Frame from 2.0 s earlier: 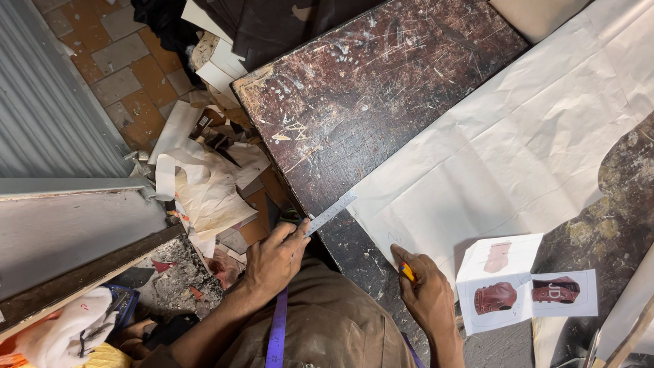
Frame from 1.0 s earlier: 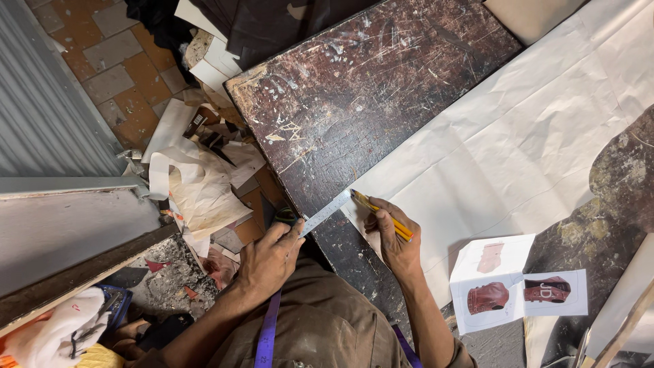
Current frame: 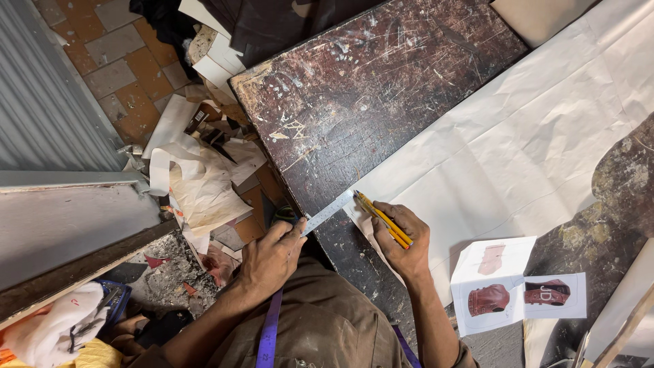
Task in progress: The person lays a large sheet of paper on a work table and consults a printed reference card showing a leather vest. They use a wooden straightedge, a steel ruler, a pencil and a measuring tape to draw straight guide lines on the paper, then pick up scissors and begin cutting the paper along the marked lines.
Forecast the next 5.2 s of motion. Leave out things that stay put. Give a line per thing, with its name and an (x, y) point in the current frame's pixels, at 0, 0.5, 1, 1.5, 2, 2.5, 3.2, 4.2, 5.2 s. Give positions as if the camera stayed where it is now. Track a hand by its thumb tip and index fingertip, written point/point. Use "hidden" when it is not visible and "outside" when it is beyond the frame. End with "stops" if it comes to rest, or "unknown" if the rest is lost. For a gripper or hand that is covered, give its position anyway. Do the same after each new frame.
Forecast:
steel ruler: (323, 216) (322, 215) (323, 215) (348, 249) (358, 251) (357, 251) (353, 252) (353, 250) (360, 279)
pair of yellow pencils: (384, 220) (383, 218) (381, 218) (426, 287) (420, 289) (422, 288) (418, 270) (416, 261) (436, 299)
left hand: (305, 243)/(302, 219) (304, 243)/(301, 218) (305, 243)/(303, 218) (327, 274)/(327, 249) (340, 279)/(339, 253) (336, 281)/(337, 252) (333, 283)/(333, 256) (334, 281)/(334, 254) (341, 309)/(341, 284)
right hand: (376, 220)/(376, 205) (375, 218)/(375, 202) (375, 219)/(376, 202) (418, 282)/(425, 264) (408, 284)/(419, 266) (411, 288)/(422, 265) (412, 271)/(415, 254) (408, 262)/(409, 246) (423, 297)/(434, 277)

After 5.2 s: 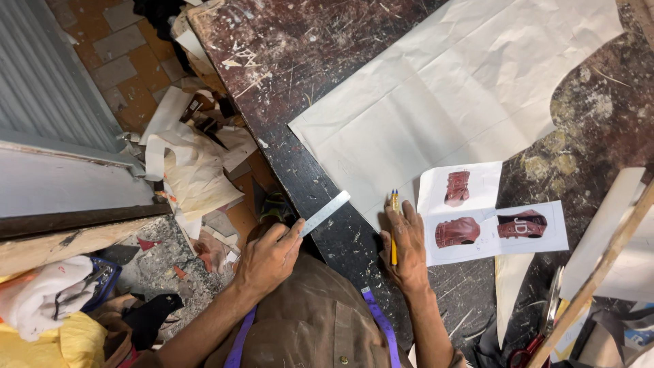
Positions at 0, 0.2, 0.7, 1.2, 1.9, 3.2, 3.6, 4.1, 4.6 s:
steel ruler: (321, 216) (323, 218) (328, 212) (325, 215) (326, 215) (328, 163) (319, 162) stops
pair of yellow pencils: (394, 229) (379, 217) (390, 216) (393, 216) (386, 219) (373, 224) (372, 233) stops
left hand: (302, 244)/(302, 219) (303, 246)/(305, 222) (305, 236)/(310, 210) (305, 240)/(307, 215) (304, 242)/(309, 213) (336, 174)/(352, 176) (282, 119)/(292, 104) (284, 112)/(294, 99) (284, 111)/(293, 98)
right hand: (382, 229)/(391, 206) (369, 217)/(376, 191) (379, 216)/(386, 194) (383, 217)/(394, 192) (378, 211)/(375, 200) (360, 220)/(370, 206) (363, 222)/(375, 215) (357, 223)/(370, 219) (358, 222)/(370, 218)

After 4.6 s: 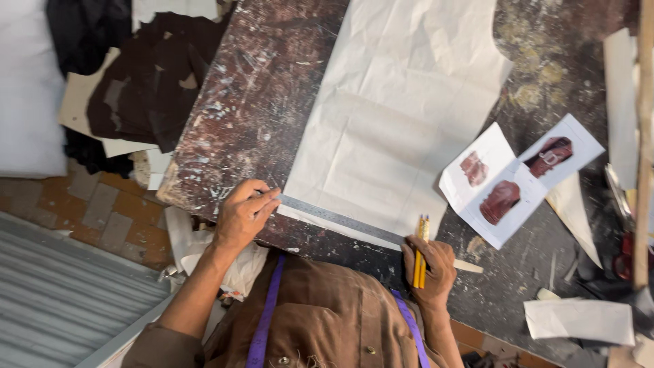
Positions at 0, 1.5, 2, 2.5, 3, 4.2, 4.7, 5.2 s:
pair of yellow pencils: (421, 252) (419, 254) (419, 253) (419, 253) (420, 252) (362, 216) (430, 252) (435, 264)
left hand: (279, 203)/(279, 189) (273, 207)/(281, 201) (313, 252)/(322, 218) (323, 261)/(330, 219) (325, 260)/(330, 218) (332, 259)/(330, 218) (322, 255)/(326, 215) (334, 232)/(339, 213)
right hand: (404, 245)/(412, 237) (402, 246)/(410, 238) (403, 245)/(410, 236) (402, 245)/(410, 237) (404, 246)/(411, 236) (349, 218)/(348, 207) (418, 253)/(419, 233) (419, 265)/(425, 249)

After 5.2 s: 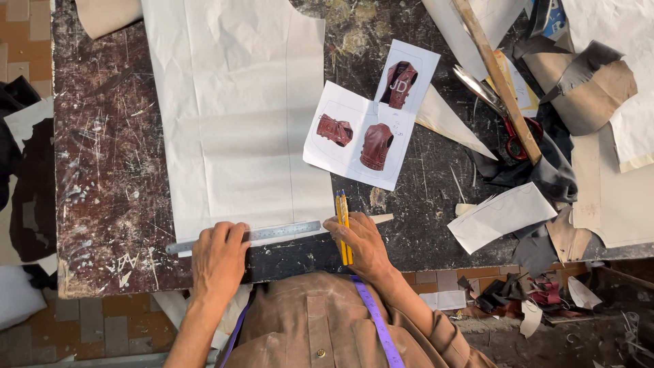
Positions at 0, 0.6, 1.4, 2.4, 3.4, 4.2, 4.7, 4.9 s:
steel ruler: (255, 235) (193, 252) (193, 248) (199, 238) (201, 244) (196, 248) stops
pair of yellow pencils: (344, 230) (342, 226) (355, 225) (357, 224) (206, 197) (204, 203) stops
left hand: (249, 245)/(245, 226) (191, 287)/(186, 276) (202, 286)/(186, 268) (210, 277)/(194, 264) (210, 283)/(199, 273) (204, 271)/(191, 260) stops
right hand: (334, 238)/(325, 221) (330, 236)/(325, 223) (340, 230)/(334, 220) (341, 230)/(338, 221) (195, 206)/(190, 198) (192, 214)/(186, 203) stops

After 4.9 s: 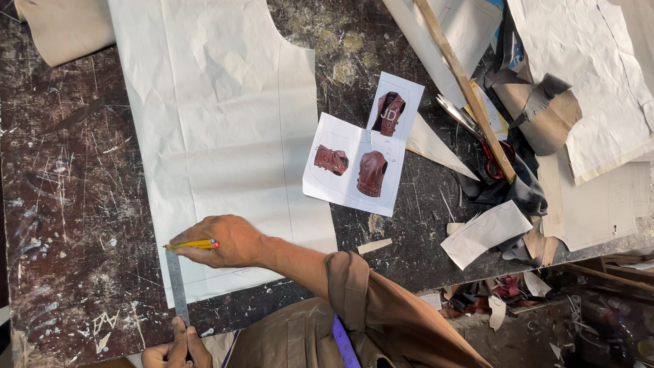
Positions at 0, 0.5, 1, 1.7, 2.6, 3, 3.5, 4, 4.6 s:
steel ruler: (178, 291) (181, 290) (177, 290) (178, 289) (170, 288) (203, 285) (223, 278) (233, 279) (234, 277)
pair of yellow pencils: (192, 244) (280, 247) (428, 209) (417, 215) (321, 247) (294, 250) (296, 258) stops
large white pattern paper: (225, 138) (225, 138) (225, 138) (225, 138) (215, 140) (203, 141) (204, 137) (199, 151) (203, 143)
left hand: (190, 315)/(174, 305) (192, 316)/(177, 307) (189, 312)/(177, 305) (191, 319)/(176, 308) (181, 326)/(165, 313) (207, 324)/(195, 308) (228, 321)/(214, 303) (240, 320)/(225, 303) (242, 320)/(227, 300)
right hand: (180, 257)/(174, 245) (275, 261)/(259, 249) (401, 206)/(412, 199) (384, 215)/(403, 207) (304, 267)/(308, 255) (283, 272)/(284, 259) (282, 274)/(279, 262) stops

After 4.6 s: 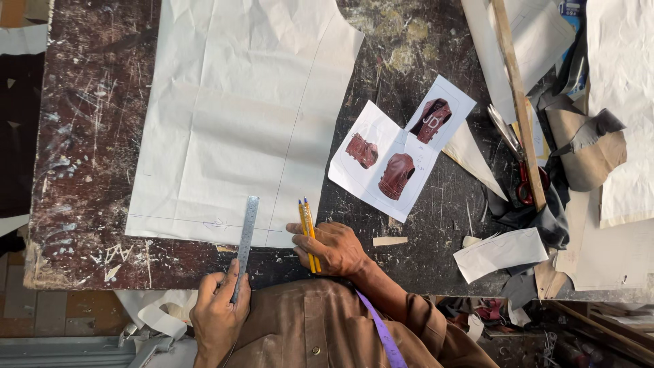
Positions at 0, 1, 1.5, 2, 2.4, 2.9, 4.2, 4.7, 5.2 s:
steel ruler: (246, 240) (257, 234) (256, 232) (255, 228) (256, 226) (255, 226) (241, 223) (217, 194) (215, 195)
pair of yellow pencils: (310, 236) (308, 224) (310, 220) (309, 221) (310, 220) (307, 188) (291, 208) (298, 201) (300, 208)
large white pattern paper: (248, 100) (242, 140) stops
left hand: (246, 282)/(236, 260) (261, 273)/(252, 259) (257, 271)/(248, 256) (257, 266)/(254, 264) (257, 266)/(249, 251) (257, 266)/(249, 250) (232, 220)/(242, 213) (163, 202)/(141, 177) (172, 209)/(152, 189)
right hand: (297, 249)/(298, 240) (295, 236)/(288, 223) (297, 233)/(295, 227) (297, 233)/(295, 230) (298, 232)/(291, 224) (298, 187)/(289, 179) (284, 221)/(274, 210) (281, 214)/(279, 198) (287, 217)/(285, 205)

